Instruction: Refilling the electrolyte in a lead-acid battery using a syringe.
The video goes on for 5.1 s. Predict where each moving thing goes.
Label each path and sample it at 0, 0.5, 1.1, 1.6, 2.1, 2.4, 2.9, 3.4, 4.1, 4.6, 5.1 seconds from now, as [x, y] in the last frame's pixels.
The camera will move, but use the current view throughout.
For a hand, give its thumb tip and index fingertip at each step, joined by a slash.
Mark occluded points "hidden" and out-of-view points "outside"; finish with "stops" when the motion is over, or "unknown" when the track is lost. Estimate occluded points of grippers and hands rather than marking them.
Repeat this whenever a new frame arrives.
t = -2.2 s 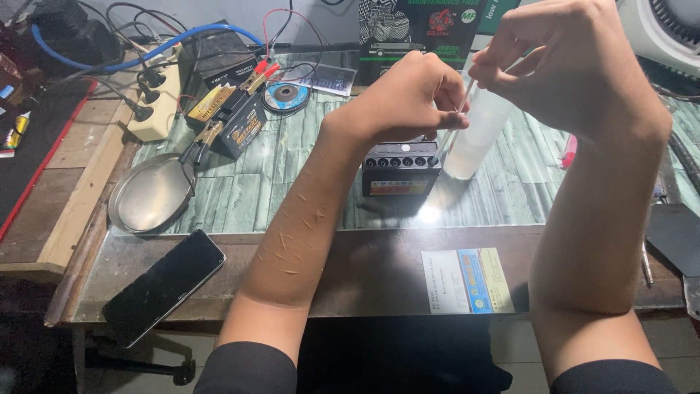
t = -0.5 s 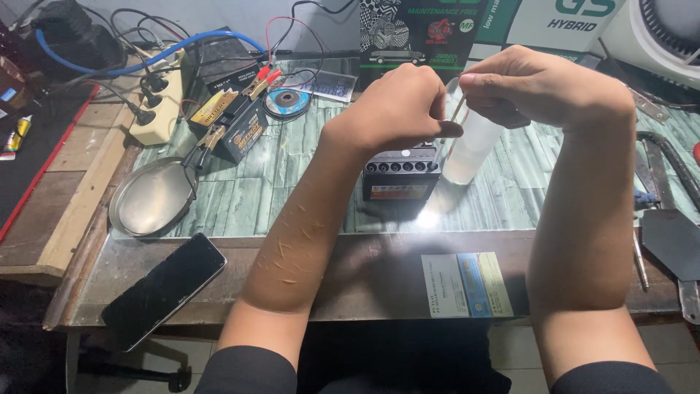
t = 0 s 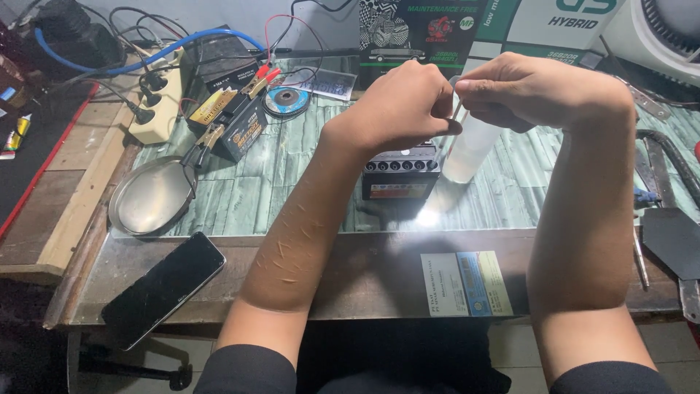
thin clear syringe with white plunger: [451, 124] [449, 120] [495, 88] [491, 84] [472, 103] [472, 105] [475, 105] [482, 101] [492, 97] [495, 86] [500, 77]
left hand: [455, 131]/[433, 132] [449, 124]/[423, 127] [505, 86]/[500, 75] [514, 76]/[513, 68] [492, 99]/[486, 92] [490, 101]/[485, 103] [501, 98]/[485, 104] [490, 100]/[489, 100] [501, 96]/[490, 99] [496, 94]/[493, 90] [516, 90]/[487, 90]
right hand: [455, 87]/[485, 118] [443, 108]/[482, 130] [506, 68]/[562, 99] [516, 59]/[558, 87] [495, 80]/[527, 111] [498, 83]/[524, 113] [484, 98]/[521, 116] [504, 82]/[539, 102] [524, 52]/[556, 76] [513, 38]/[544, 60] [520, 32]/[544, 49]

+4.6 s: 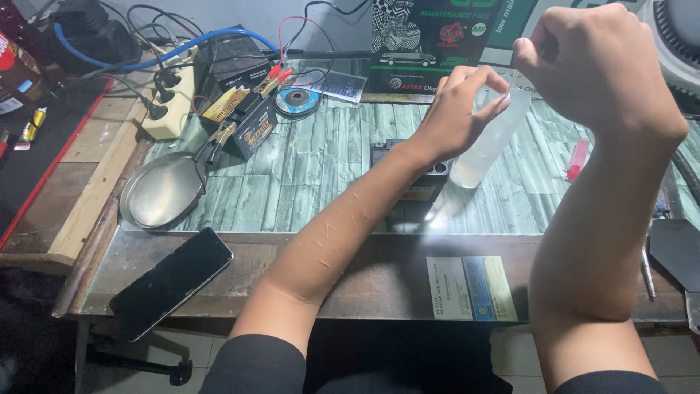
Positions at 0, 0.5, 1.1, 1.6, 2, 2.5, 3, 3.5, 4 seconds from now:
thin clear syringe with white plunger: [506, 92] [512, 83] [531, 70] [510, 98] [478, 110] [473, 114] [475, 113] [458, 125] [444, 123]
left hand: [507, 100]/[504, 95] [529, 96]/[499, 96] [423, 17]/outside [493, 127]/[462, 117] [470, 141]/[451, 134] [455, 135]/[458, 138] [453, 130]/[459, 140] [458, 156]/[445, 137] [464, 132]/[431, 140]
right hand: [526, 45]/[556, 68] [534, 39]/[557, 57] outside/[614, 12] [629, 32]/[624, 56] [558, 12]/[575, 54] [537, 28]/[567, 61] [544, 23]/[573, 59] [500, 59]/[536, 79] [468, 75]/[487, 83]

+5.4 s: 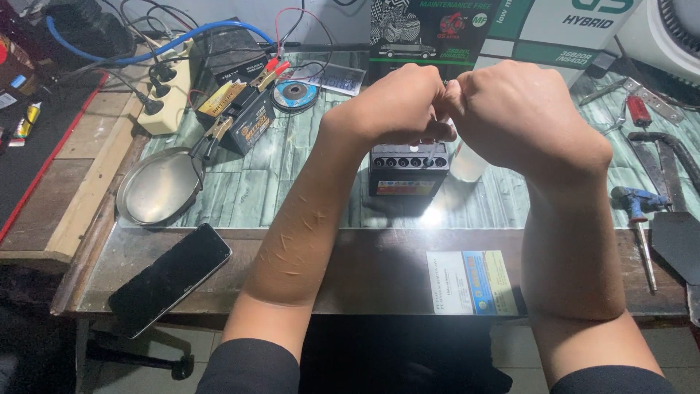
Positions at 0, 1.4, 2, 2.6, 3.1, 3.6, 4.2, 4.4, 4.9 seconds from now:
thin clear syringe with white plunger: [439, 120] [417, 127] [416, 127] [487, 77] [521, 76] [515, 110] [512, 105] [508, 110] [505, 114]
left hand: [447, 138]/[425, 130] [425, 116]/[418, 112] [416, 122]/[418, 131] [493, 88]/[475, 86] [517, 100]/[530, 67] [507, 133]/[525, 93] [506, 130]/[521, 99] [507, 132]/[520, 100] [502, 135]/[512, 106]
right hand: [456, 86]/[483, 129] [404, 90]/[421, 75] [406, 99]/[424, 143] [494, 71]/[499, 61] [552, 28]/[562, 38] [541, 79]/[549, 91] [532, 82]/[535, 90] [534, 83]/[536, 84] [549, 90]/[536, 101]

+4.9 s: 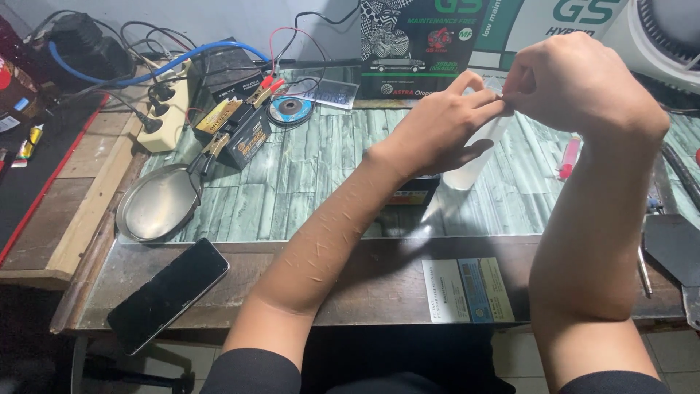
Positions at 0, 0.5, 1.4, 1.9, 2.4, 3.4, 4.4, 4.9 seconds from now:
thin clear syringe with white plunger: [491, 124] [488, 120] [497, 110] [502, 103] [502, 100] [474, 84] [410, 111] [404, 117]
left hand: [490, 144]/[498, 117] [486, 141]/[490, 108] [485, 140]/[495, 111] [490, 136]/[497, 113] [479, 126]/[495, 110] [483, 66]/[465, 26] [378, 97]/[380, 65] [415, 59]/[395, 77]
right hand: [532, 100]/[520, 111] [509, 95]/[534, 93] [518, 88]/[542, 84] [533, 70]/[548, 69] [533, 63]/[554, 62] [477, 44]/[488, 45] [404, 102]/[418, 111] [405, 133]/[408, 130]

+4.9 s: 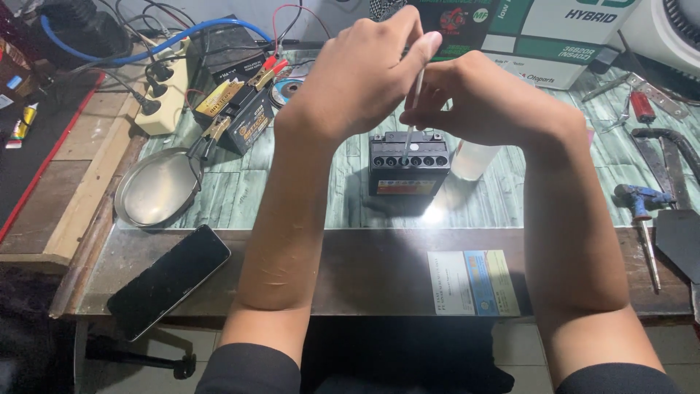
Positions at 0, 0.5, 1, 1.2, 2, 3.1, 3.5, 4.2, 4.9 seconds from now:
thin clear syringe with white plunger: [416, 101] [429, 109] [426, 117] [422, 121] [422, 122] [418, 126] [428, 112] [544, 62] [516, 104]
left hand: [432, 36]/[407, 57] [454, 44]/[439, 93] [457, 51]/[453, 98] [446, 59]/[444, 108] [430, 91]/[434, 129] [397, 110]/[404, 131] [414, 107]/[405, 127] [500, 114]/[550, 63] [504, 135]/[532, 95]
right hand: [416, 118]/[419, 115] [444, 82]/[470, 43] [421, 84]/[412, 47] [414, 96]/[403, 53] [411, 104]/[403, 73] [410, 120]/[421, 86] [443, 94]/[444, 70] [557, 32]/[575, 41] [537, 86]/[540, 80]

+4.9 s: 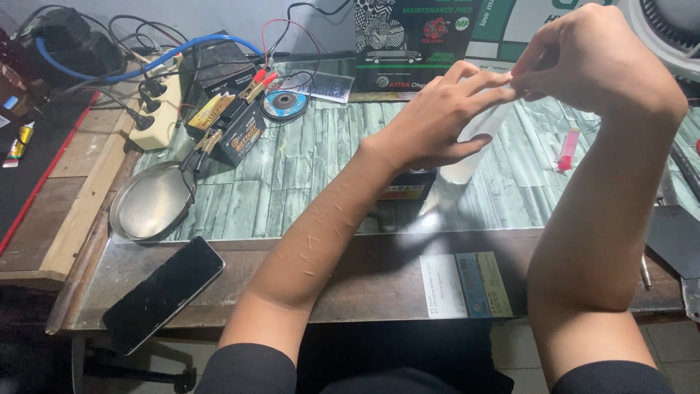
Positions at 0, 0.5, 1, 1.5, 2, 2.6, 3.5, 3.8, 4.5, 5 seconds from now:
thin clear syringe with white plunger: [498, 109] [488, 114] [488, 106] [490, 99] [492, 93] [496, 84] [446, 63] [418, 87] [402, 101] [393, 157]
left hand: [488, 139]/[512, 100] [487, 136]/[489, 100] [480, 129]/[493, 92] [468, 120]/[490, 96] [469, 127]/[492, 101] [468, 118]/[492, 92] [455, 44]/[442, 49] [426, 88]/[408, 69] [410, 103]/[391, 89] [468, 68]/[436, 64]
right hand: [517, 92]/[519, 86] [520, 82]/[512, 83] [518, 74]/[519, 75] [534, 56]/[524, 61] [555, 47]/[533, 52] [520, 26]/[538, 29] [436, 79]/[463, 69] [417, 100]/[438, 100] [415, 122]/[424, 121] [402, 144]/[402, 119]

